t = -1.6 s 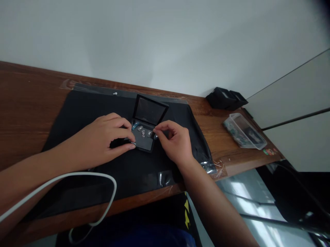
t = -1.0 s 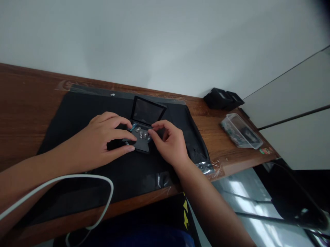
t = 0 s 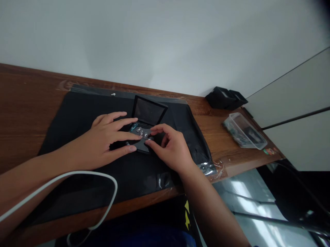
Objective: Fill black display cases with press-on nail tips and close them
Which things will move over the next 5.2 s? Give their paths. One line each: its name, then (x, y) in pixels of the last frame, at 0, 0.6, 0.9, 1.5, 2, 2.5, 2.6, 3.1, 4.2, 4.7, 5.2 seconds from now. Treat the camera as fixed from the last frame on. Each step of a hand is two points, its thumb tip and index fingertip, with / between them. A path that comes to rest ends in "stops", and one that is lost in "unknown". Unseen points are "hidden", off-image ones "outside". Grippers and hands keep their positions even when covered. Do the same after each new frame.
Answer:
silver glitter nail tip: (128, 143) (131, 145) (130, 143) (129, 141) (133, 142) (134, 144) (134, 145) (135, 144) (132, 146) (129, 145) (128, 144)
left hand: (133, 148)/(140, 139) (129, 143)/(127, 145) (128, 138)/(129, 142) (129, 135)/(127, 133) (133, 140)/(128, 139) (133, 145)/(133, 142) (133, 146)/(134, 143) (134, 146)/(136, 143) (131, 147)/(130, 145) (130, 146)/(129, 144) (126, 145)/(127, 143)
right hand: (147, 142)/(149, 132) (152, 139)/(151, 130) (149, 141)/(149, 131) (149, 140)/(148, 136) (146, 141)/(147, 139) (145, 142)/(146, 140) (145, 142)/(146, 140) (145, 141)/(147, 141) (145, 142)/(146, 141) stops

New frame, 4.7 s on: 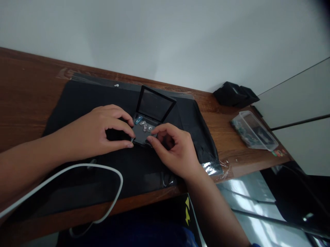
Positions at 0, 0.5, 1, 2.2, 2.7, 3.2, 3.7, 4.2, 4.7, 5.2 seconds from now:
silver glitter nail tip: (133, 140) (132, 139) (135, 136) (134, 133) stops
gray nail tip: (93, 162) (93, 162) (93, 162) (94, 161) (119, 137) (139, 139) (143, 145) (142, 147) (147, 135) (141, 138)
left hand: (134, 141)/(132, 139) (129, 140)/(131, 138) (133, 136)/(133, 135) (90, 151)/(101, 147) (115, 138)/(105, 137) (131, 134)/(132, 138) (135, 136)/(138, 147) (141, 144)/(139, 150) (125, 119)/(132, 122) (119, 111)/(125, 111)
right hand: (149, 138)/(149, 136) (148, 139)/(149, 135) (146, 143)/(145, 139) (145, 146)/(143, 143) (145, 147)/(144, 145) (141, 151)/(138, 135) (139, 149)/(136, 142) (140, 151)/(135, 145) (147, 136)/(146, 134) (142, 142)/(140, 142)

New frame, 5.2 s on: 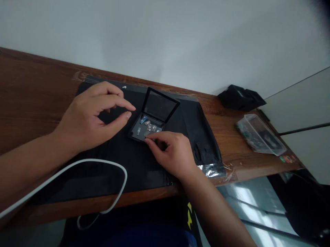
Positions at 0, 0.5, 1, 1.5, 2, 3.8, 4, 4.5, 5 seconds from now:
gray nail tip: (146, 137) (146, 136) (145, 138) (145, 138) (149, 139) (158, 132) hidden hidden hidden
left hand: (127, 110)/(132, 111) (136, 131)/(140, 129) (140, 132)/(144, 131) (142, 136)/(147, 137) (144, 142)/(147, 140) (135, 132)/(137, 132) (143, 133)/(144, 126) (141, 136)/(145, 133) (137, 130)/(137, 123)
right hand: (146, 140)/(144, 141) (149, 138)/(145, 136) (148, 138)/(145, 139) (147, 139)/(143, 141) (152, 141)/(148, 144) (159, 132)/(155, 132) (237, 119)/(231, 120) (262, 137)/(262, 137) unknown

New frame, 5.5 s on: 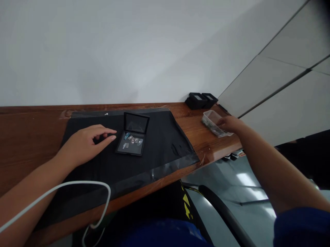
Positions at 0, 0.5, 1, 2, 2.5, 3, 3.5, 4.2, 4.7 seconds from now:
teal jeweled nail tip: hidden (217, 108) (127, 134) (113, 126) (112, 125) (116, 128) (121, 137) (125, 142) (116, 141)
left hand: (114, 136)/(115, 135) (114, 137)/(114, 135) (114, 135)/(116, 132) (112, 128)/(113, 129) (109, 126)/(111, 127) (112, 129)/(113, 133) (118, 133)/(117, 140) (124, 137)/(120, 148) (122, 131)/(115, 145)
right hand: (215, 128)/(217, 126) (217, 109)/(217, 107) (124, 137)/(132, 126) (125, 126)/(134, 122) (131, 143)/(129, 138) (134, 144)/(127, 140) (122, 142)/(123, 139) (115, 149)/(119, 144) (114, 145)/(112, 138)

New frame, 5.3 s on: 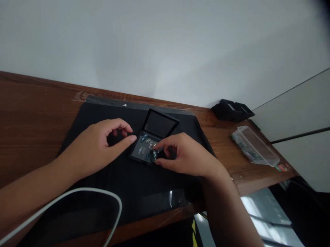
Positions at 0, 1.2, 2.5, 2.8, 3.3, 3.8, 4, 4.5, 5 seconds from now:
shimmery gray nail tip: hidden (126, 148) (123, 153) (127, 146) (144, 149) (147, 153) (148, 152) (149, 154) (146, 153)
left hand: (134, 136)/(128, 135) (125, 146)/(122, 146) (121, 151)/(120, 151) (124, 147)/(120, 148) (140, 148)/(138, 150) (145, 151)/(144, 151) (142, 151)/(145, 151) (148, 163)/(153, 148) (147, 158)/(154, 147)
right hand: (159, 160)/(153, 152) (157, 163)/(150, 154) (153, 146)/(153, 144) (153, 146)/(152, 144) (144, 155)/(144, 148) (142, 162)/(149, 159) (143, 176)/(151, 164) (143, 179)/(153, 166) (140, 174)/(148, 163)

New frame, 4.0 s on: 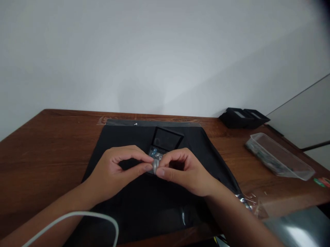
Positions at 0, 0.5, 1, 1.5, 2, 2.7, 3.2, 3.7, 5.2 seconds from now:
shimmery gray nail tip: (156, 166) (157, 167) (154, 166) (156, 172) (176, 169) (167, 167) (165, 169) stops
left hand: (151, 165)/(153, 165) (156, 176)/(160, 162) (155, 172)/(160, 161) (160, 176)/(159, 163) (157, 167)/(161, 159) (148, 156)/(146, 154) (147, 153)/(144, 152) (149, 154)/(144, 152) (152, 168)/(150, 163)
right hand: (152, 187)/(159, 177) (151, 189)/(161, 179) (150, 185)/(157, 176) (154, 177)/(160, 174) (171, 176)/(175, 173) (163, 174)/(168, 171) (163, 176)/(168, 170) (161, 173)/(167, 169) (162, 170)/(166, 165)

